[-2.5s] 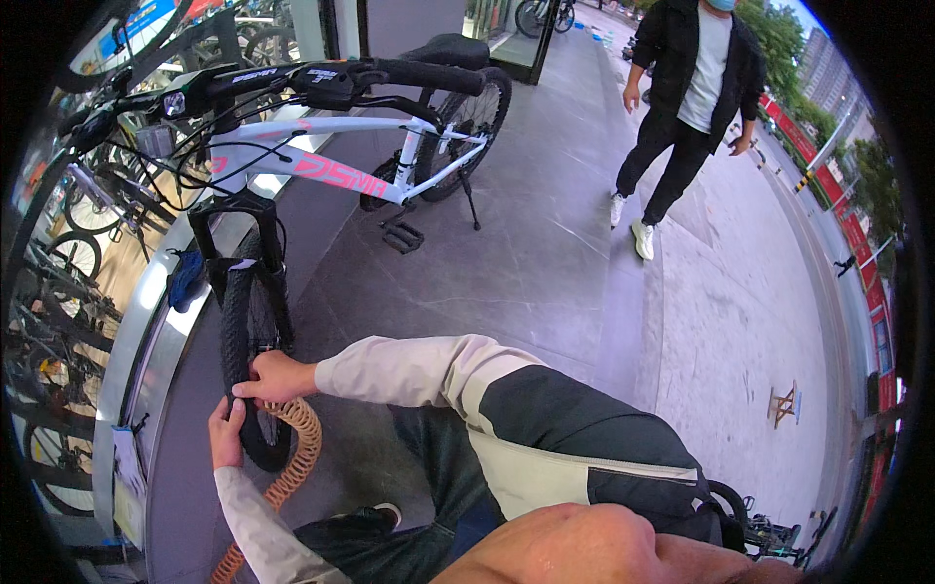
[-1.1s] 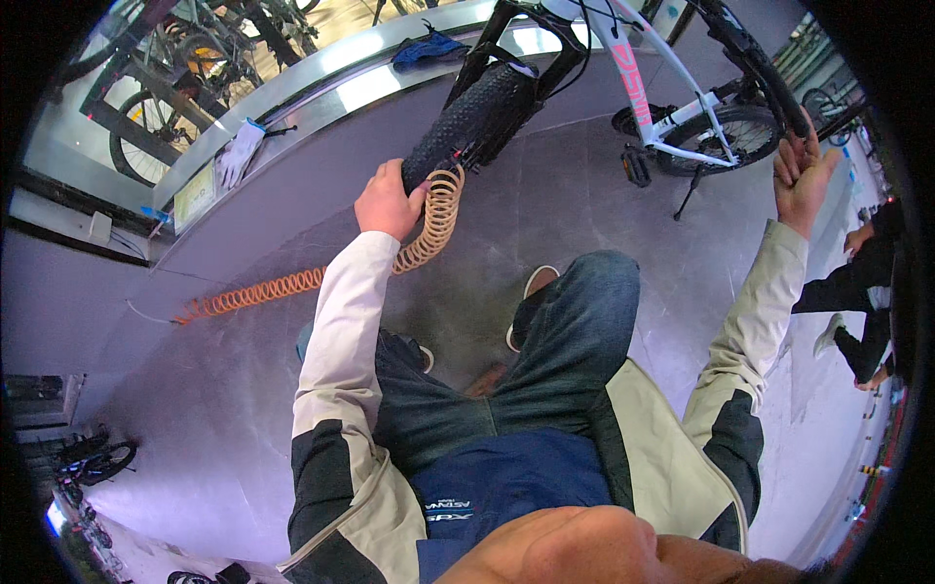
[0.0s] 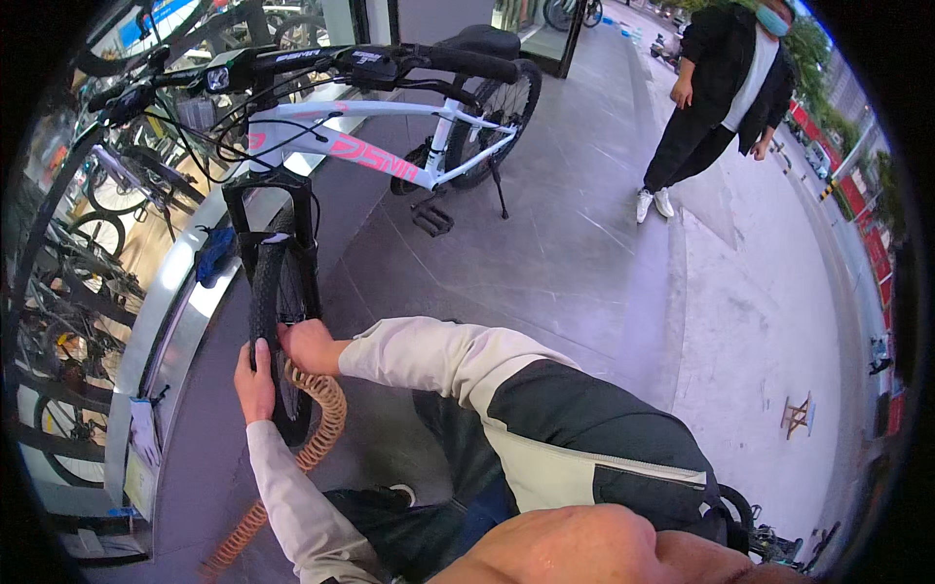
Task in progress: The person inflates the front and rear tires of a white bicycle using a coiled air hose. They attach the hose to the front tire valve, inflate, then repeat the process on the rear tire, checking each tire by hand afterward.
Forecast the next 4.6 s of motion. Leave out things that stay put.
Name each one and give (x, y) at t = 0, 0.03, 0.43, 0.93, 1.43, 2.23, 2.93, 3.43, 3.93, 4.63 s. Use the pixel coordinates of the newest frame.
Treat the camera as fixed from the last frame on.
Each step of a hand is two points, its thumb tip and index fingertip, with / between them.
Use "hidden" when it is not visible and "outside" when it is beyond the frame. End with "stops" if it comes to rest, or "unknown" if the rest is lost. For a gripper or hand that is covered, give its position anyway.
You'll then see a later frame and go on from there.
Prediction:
left hand: (260, 342)/(251, 341) (260, 342)/(251, 341) (261, 342)/(250, 341) (262, 349)/(251, 344) (275, 373)/(270, 359) (271, 401)/(283, 388) (281, 402)/(291, 389) (284, 404)/(294, 390) (284, 408)/(295, 394) (295, 407)/(305, 394)
right hand: (293, 350)/(289, 335) (293, 350)/(288, 335) (291, 348)/(294, 343) (295, 353)/(296, 350) (286, 383)/(295, 369) (278, 340)/(280, 350) (276, 340)/(270, 345) (275, 337)/(276, 344) (269, 339)/(273, 350) (267, 344)/(270, 356)

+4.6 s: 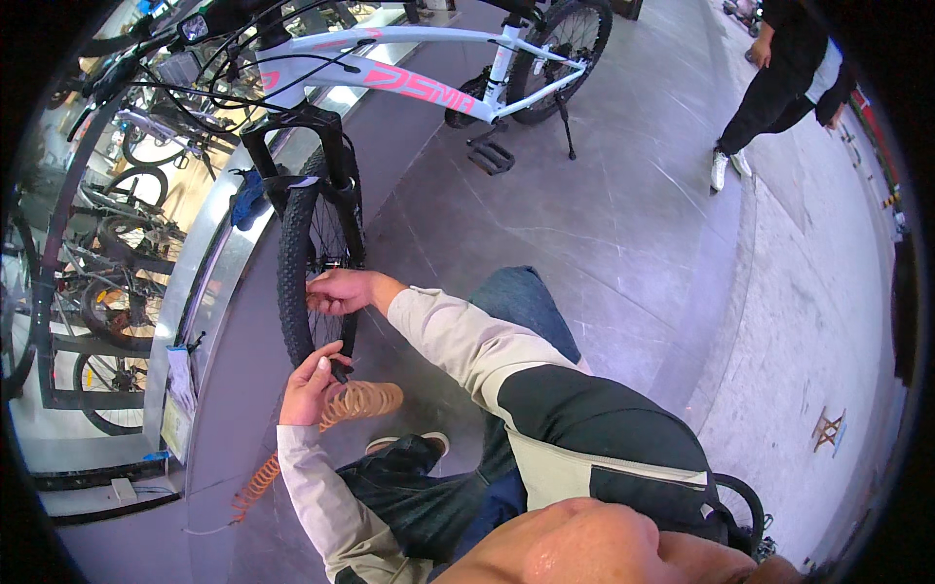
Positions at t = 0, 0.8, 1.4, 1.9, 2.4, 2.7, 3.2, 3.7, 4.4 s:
left hand: (326, 360)/(339, 344) (336, 363)/(349, 348) (343, 363)/(354, 350) (346, 363)/(357, 351) (349, 366)/(359, 353) (348, 365)/(359, 353) (352, 365)/(362, 353) stops

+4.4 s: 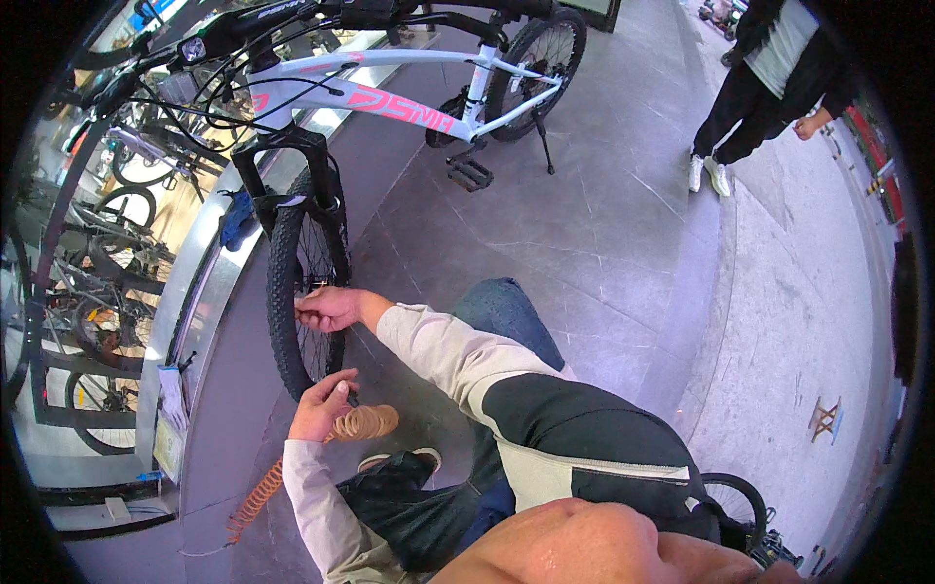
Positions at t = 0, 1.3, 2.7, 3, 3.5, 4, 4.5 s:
orange coiled air hose: (367, 422) (365, 426) (339, 537) (287, 512) (311, 511) (320, 412) (289, 355)
white bicycle with pink lettering: (399, 107) (399, 107) (353, 175) (266, 297) (268, 260) (295, 240) (289, 234)
left hand: (346, 384)/(354, 373) (347, 381)/(353, 376) (241, 562)/(231, 550) (207, 549)/(193, 521) unknown
right hand: (294, 306)/(293, 316) (307, 300)/(310, 292) (140, 159)/(142, 116) (60, 368)/(69, 247) (87, 518)/(73, 419) (465, 388)/(476, 382) (557, 356)/(561, 354)

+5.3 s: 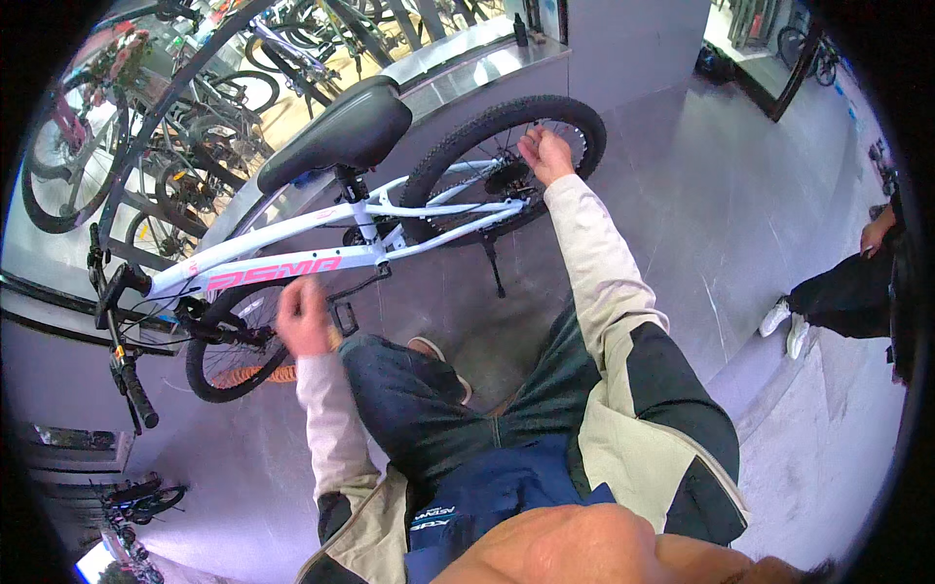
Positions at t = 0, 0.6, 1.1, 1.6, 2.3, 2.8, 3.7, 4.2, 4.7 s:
orange coiled air hose: (263, 374) (301, 353) (390, 283) (389, 281) (389, 282) (397, 282) (456, 266) (464, 251) (443, 264)
small wooden stool: (490, 404) (513, 391) stops
left hand: (312, 290)/(311, 285) (421, 215)/(403, 190) (418, 208)/(404, 178) (414, 206)/(403, 179) (413, 206)/(401, 181) (421, 201)/(421, 194) (446, 110)/(439, 119) (487, 97)/(487, 134) (476, 100)/(481, 131)
right hand: (543, 131)/(534, 127) (541, 130)/(529, 130) (484, 144)/(476, 148) (482, 146)/(471, 137) (480, 149)/(469, 140) (492, 153)/(483, 162) (502, 157)/(495, 175) (491, 153)/(487, 170) (469, 164)/(487, 169)

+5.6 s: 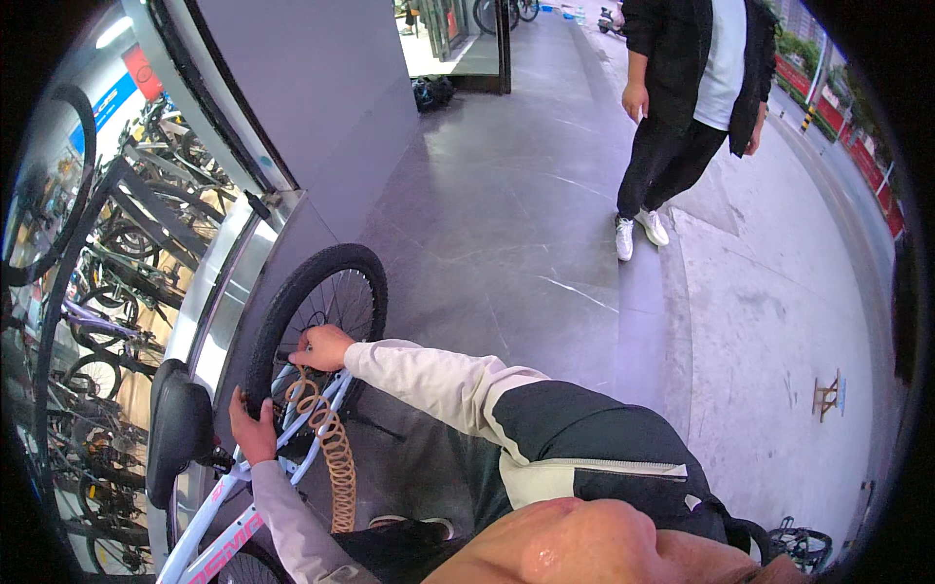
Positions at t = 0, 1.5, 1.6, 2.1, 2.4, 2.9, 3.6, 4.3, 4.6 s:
left hand: (262, 400)/(239, 389) (274, 416)/(250, 406) (273, 416)/(248, 406) (278, 415)/(256, 402) (278, 408)/(255, 400) (273, 418)/(252, 408) unknown
right hand: (294, 360)/(306, 353) (343, 370)/(347, 359) (344, 371)/(347, 360) (348, 365)/(351, 354) (346, 356)/(351, 347) (344, 379)/(346, 370) (340, 387)/(341, 376) stops

